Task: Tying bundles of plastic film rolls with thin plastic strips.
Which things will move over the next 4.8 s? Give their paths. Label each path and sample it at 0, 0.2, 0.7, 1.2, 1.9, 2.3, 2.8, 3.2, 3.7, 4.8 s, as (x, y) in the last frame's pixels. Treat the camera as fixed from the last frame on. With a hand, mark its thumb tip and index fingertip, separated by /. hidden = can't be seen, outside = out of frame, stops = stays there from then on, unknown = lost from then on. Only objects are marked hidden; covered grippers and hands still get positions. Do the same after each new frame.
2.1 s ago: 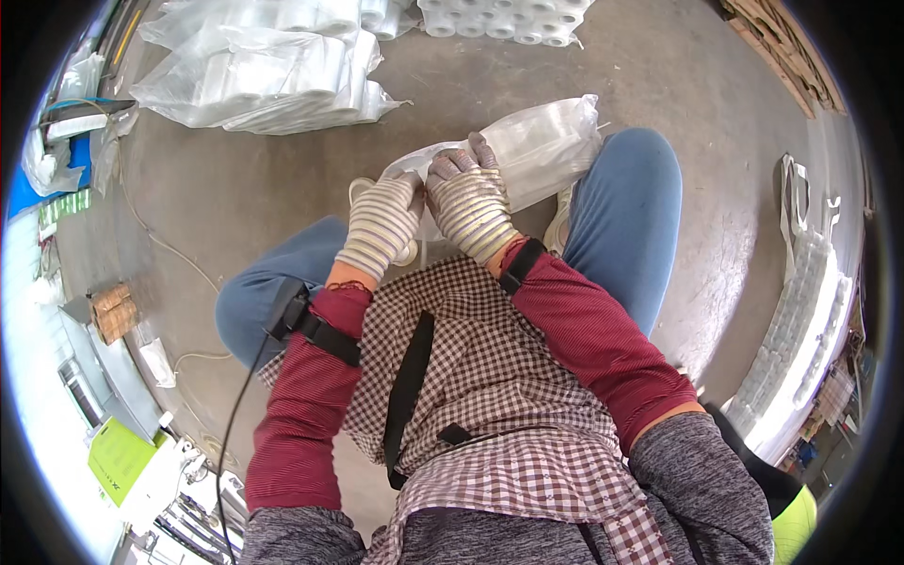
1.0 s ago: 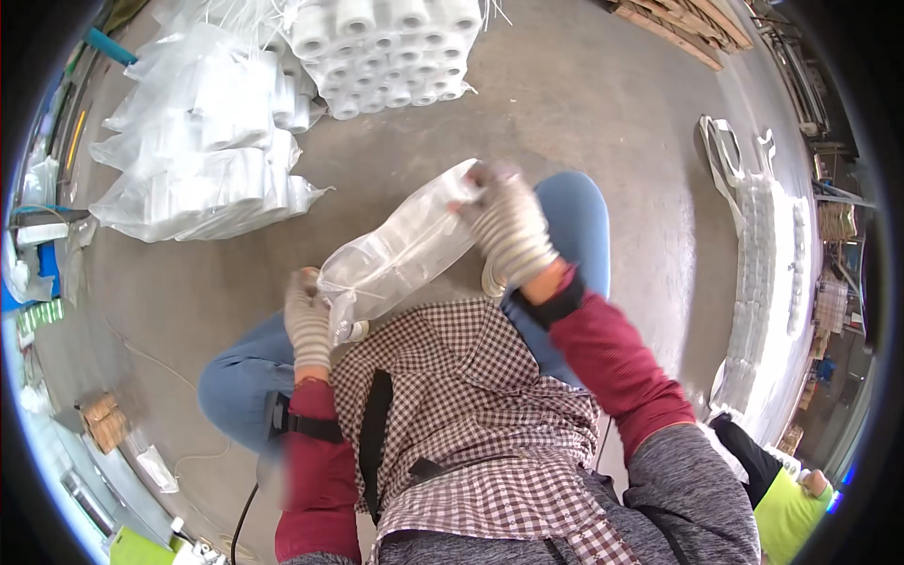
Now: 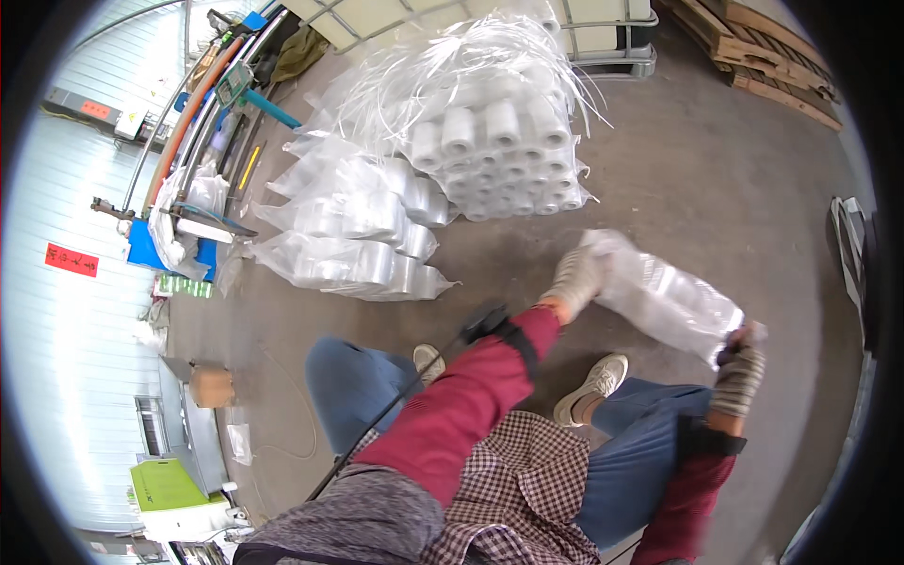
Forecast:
clear bag of film rolls: (667, 299) (717, 304) (710, 285) stops
bunch of thin white plastic strips: (459, 71) (459, 71) (459, 71) (459, 71) (461, 151) (463, 152) (444, 142) (377, 348) stops
single thin white plastic strip: hidden hidden hidden hidden (427, 271) (566, 262) (605, 305) (451, 437) (399, 446) (380, 439)
left hand: (609, 261)/(602, 264) (664, 272)/(668, 259) (359, 282)/(353, 277) (302, 345)/(299, 345) (456, 179)/(463, 180) (404, 24)/(410, 20) (450, 228)/(453, 215) (367, 345)/(385, 342) (416, 486)/(417, 479) (342, 432)/(351, 426)
right hand: (750, 322)/(741, 340) (792, 350)/(781, 358) (771, 308)/(788, 293) (458, 114)/(458, 102) (445, 309)/(456, 302) (601, 373)/(604, 373) (606, 381)/(595, 387) (550, 547)/(558, 541) (399, 417)/(405, 417) (382, 461)/(388, 472)

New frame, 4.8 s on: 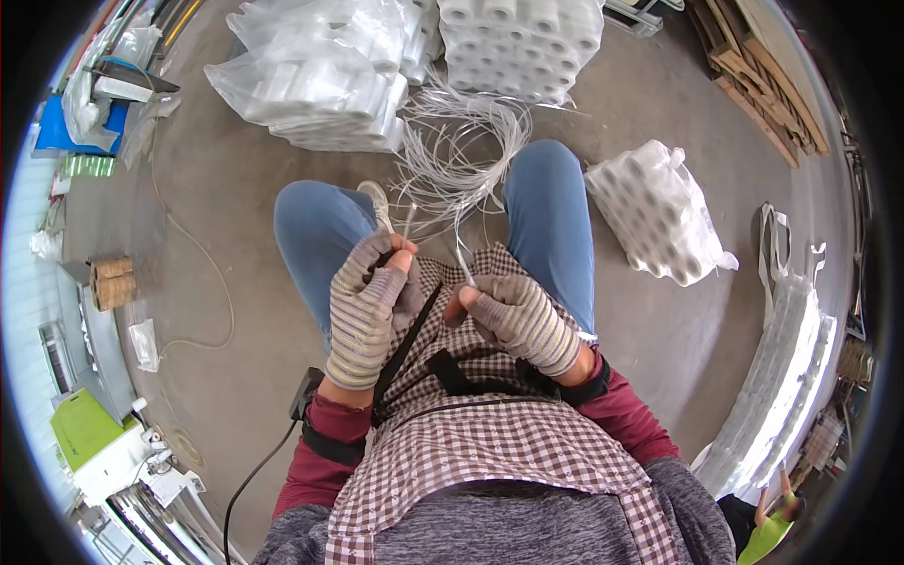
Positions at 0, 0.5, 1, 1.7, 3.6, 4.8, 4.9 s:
clear bag of film rolls: (297, 93) (297, 93) (297, 93) (297, 93) (297, 93) (357, 114) (364, 115)
bunch of thin white plastic strips: (459, 148) (459, 148) (459, 148) (459, 148) (491, 8) outside outside
single thin white plastic strip: (462, 263) (458, 280) (457, 248) (455, 258) (613, 168) (445, 131) (455, 137)
left hand: (408, 259)/(417, 251) (445, 279)/(450, 278) (437, 271)/(448, 260) (445, 288)/(449, 274) outside (273, 81)/(264, 80) (281, 80)/(273, 80)
right hand: (465, 292)/(456, 313) (469, 293)/(467, 286) (479, 263)/(485, 259) (472, 266)/(475, 258) (611, 113)/(604, 116) (458, 85)/(452, 102) (471, 88)/(465, 104)

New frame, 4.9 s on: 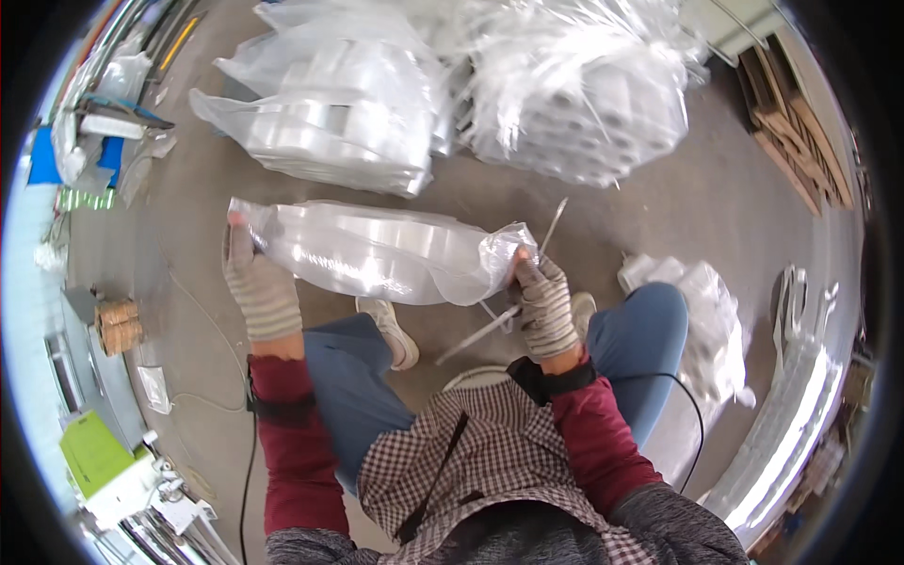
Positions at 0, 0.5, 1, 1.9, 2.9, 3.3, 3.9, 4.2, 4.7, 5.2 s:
clear bag of film rolls: (379, 253) (574, 335) (598, 360) (573, 329) (551, 310) (570, 311) (578, 314) (579, 313) (563, 307) (553, 301)
single thin white plastic strip: (497, 322) (634, 367) (682, 308) (689, 328) (646, 381) (636, 402) (661, 329) (598, 370) (585, 340) (556, 387)
left hand: (262, 221)/(252, 212) (425, 271)/(429, 258) (446, 299)/(444, 262) (549, 300)/(546, 292) (603, 326)/(609, 312) (611, 333)/(618, 301) (622, 336)/(644, 316) (615, 323)/(611, 305) (616, 318)/(614, 311) (609, 331)/(604, 315)
right hand: (522, 247)/(511, 267) (661, 325)/(656, 327) (665, 328)/(673, 322) (608, 351)/(605, 315) (636, 339)/(636, 349) (673, 348)/(657, 344) (648, 340)/(642, 349) (631, 336)/(617, 339) (582, 345)/(570, 348) (595, 338)/(593, 334)

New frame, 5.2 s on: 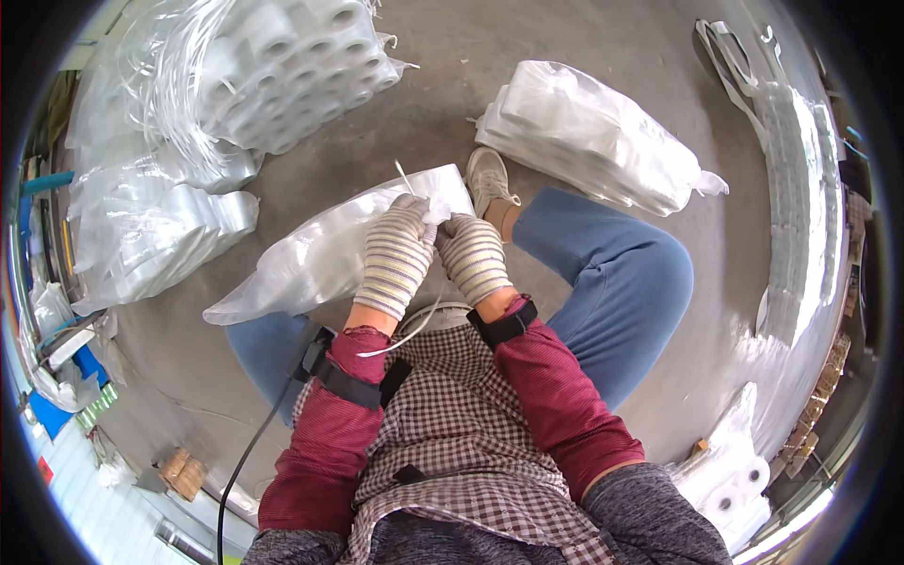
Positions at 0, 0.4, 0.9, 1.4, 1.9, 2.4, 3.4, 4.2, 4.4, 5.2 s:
clear bag of film rolls: (339, 243) (334, 250) (332, 245) (322, 237) (327, 237) (329, 238) (331, 227) (324, 227) stops
single thin white plastic strip: (427, 314) (495, 264) (467, 107) (460, 199) (492, 166) (454, 159) (472, 146) (482, 163) (445, 163) (450, 185)
left hand: (435, 222)/(419, 210) (437, 229)/(437, 210) (422, 201)/(424, 196) (418, 196)/(410, 197) (437, 205)/(440, 198) (422, 211)/(421, 193) (419, 225)/(416, 213) (421, 201)/(410, 184) (419, 199)/(410, 194) (429, 212)/(422, 192)
right hand: (434, 237)/(437, 233) (407, 164)/(411, 159) (483, 128)/(471, 134) (527, 201)/(513, 189) (463, 191)/(459, 192) (445, 206)/(448, 184) (444, 204)/(449, 197) (466, 197)/(467, 191) (445, 189)/(446, 182) (439, 197)/(437, 199)

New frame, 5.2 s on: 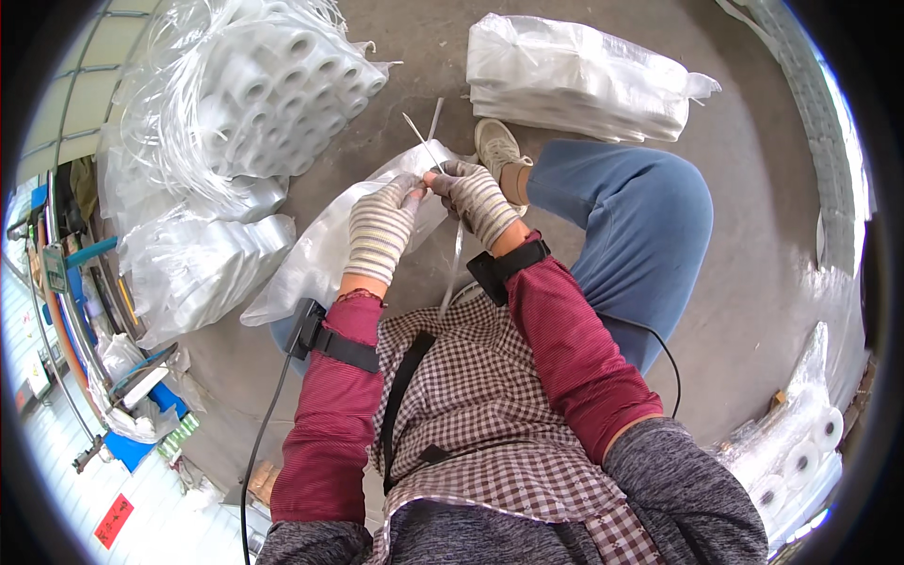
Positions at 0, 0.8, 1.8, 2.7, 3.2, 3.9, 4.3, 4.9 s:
clear bag of film rolls: (333, 233) (392, 222) (385, 212) (357, 211) (351, 217) (393, 235) (406, 224) (391, 224)
single thin white plastic strip: (435, 162) (427, 202) (432, 203) (443, 233) (442, 176) (433, 204) (428, 164) (416, 178)
left hand: (420, 191)/(412, 176) (400, 201)/(392, 207) (390, 220)/(391, 229) (436, 194)/(439, 191) (432, 198)/(426, 204) (424, 198)/(423, 189) (414, 185)/(416, 172) (394, 190)/(381, 183)
right hand: (426, 176)/(429, 179) (472, 147)/(471, 174) (464, 134)/(461, 154) (462, 169)/(457, 193) (445, 121)/(451, 119) (439, 193)/(439, 193) (426, 188)/(425, 178) (451, 198)/(450, 191)

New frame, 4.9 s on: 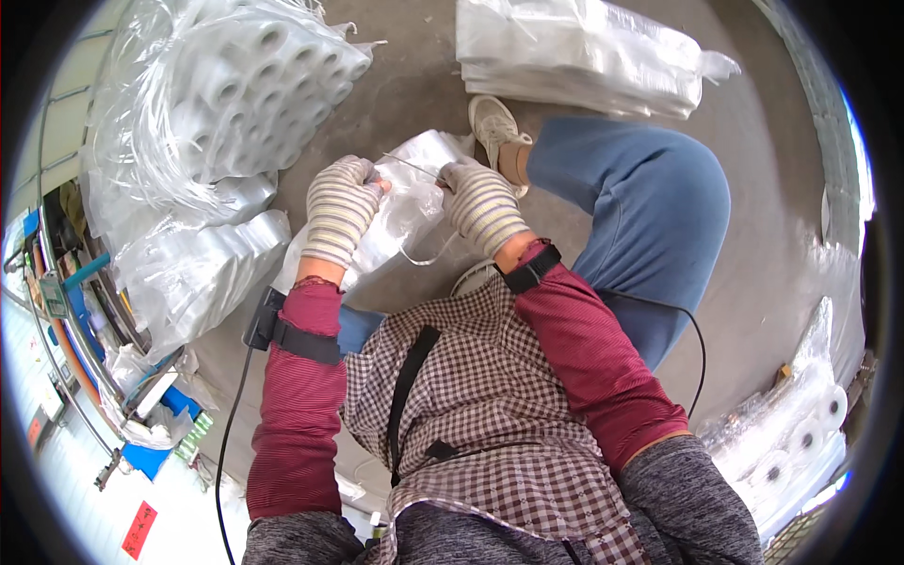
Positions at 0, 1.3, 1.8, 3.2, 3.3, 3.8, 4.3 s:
clear bag of film rolls: (388, 219) (361, 235) (352, 239) (352, 247) (350, 254) (353, 247) (342, 256)
single thin white plastic strip: (412, 169) (379, 308) (367, 296) (314, 188) (314, 214) (357, 309) (305, 300)
left hand: (390, 183)/(376, 177) (338, 263)/(339, 253) (319, 247)/(310, 233) (331, 247)/(337, 248) (327, 250)/(333, 249) (337, 268)/(334, 261) (300, 297)/(302, 293)
right hand: (451, 188)/(450, 180) (394, 301)/(393, 307) (391, 287)/(404, 297) (294, 181)/(301, 177) (311, 202)/(319, 196) (298, 316)/(326, 335) (333, 314)/(310, 289)

